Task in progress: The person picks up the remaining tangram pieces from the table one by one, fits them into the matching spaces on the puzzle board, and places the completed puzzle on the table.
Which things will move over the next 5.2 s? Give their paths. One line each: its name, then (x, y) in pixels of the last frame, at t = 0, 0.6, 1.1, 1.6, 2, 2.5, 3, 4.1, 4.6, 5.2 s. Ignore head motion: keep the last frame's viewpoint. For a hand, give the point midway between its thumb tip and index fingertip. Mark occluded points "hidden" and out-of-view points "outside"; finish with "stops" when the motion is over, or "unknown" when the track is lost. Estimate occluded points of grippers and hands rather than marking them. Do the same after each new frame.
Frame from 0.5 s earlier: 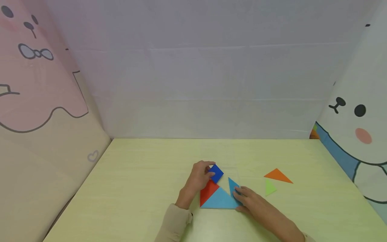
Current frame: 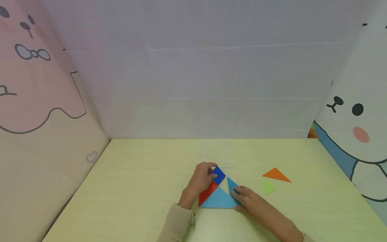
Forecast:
left hand: (216, 171) (217, 172) (219, 176) (219, 177) (219, 177) (217, 175) (220, 182) (218, 185) stops

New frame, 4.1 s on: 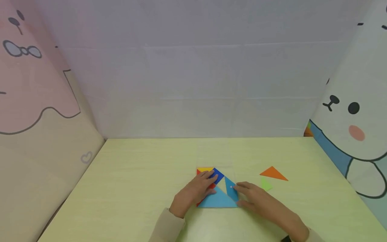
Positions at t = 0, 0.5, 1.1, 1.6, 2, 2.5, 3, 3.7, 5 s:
small green triangle tangram piece: (265, 185) (265, 185) (265, 185) (265, 185) (265, 185) (265, 185) (264, 186) (262, 187) (249, 184)
right hand: (234, 196) (247, 188) (260, 186) (263, 187) (262, 187) (262, 187) (263, 188) (261, 188) (249, 185)

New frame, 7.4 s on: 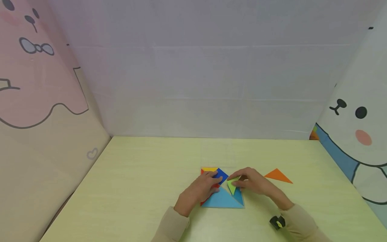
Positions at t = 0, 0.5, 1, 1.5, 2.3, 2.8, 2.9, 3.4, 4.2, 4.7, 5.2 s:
right hand: (229, 181) (224, 181) (225, 180) (223, 180) (225, 181) (225, 181) (225, 181) (233, 178) (243, 178) (250, 178) (257, 176)

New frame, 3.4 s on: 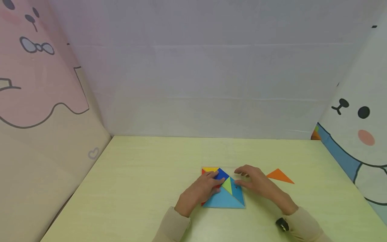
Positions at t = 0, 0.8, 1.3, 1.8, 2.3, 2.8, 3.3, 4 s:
right hand: (234, 178) (244, 178) (251, 178) (258, 176) (263, 175) (269, 176) (274, 176) (276, 176)

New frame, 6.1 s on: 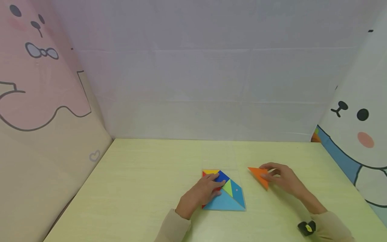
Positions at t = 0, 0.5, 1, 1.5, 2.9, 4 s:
orange triangle tangram piece: (261, 175) (256, 175) (249, 174) (243, 174) (234, 175) hidden
right hand: (259, 173) (254, 172) (247, 171) (241, 171) (231, 172) unknown

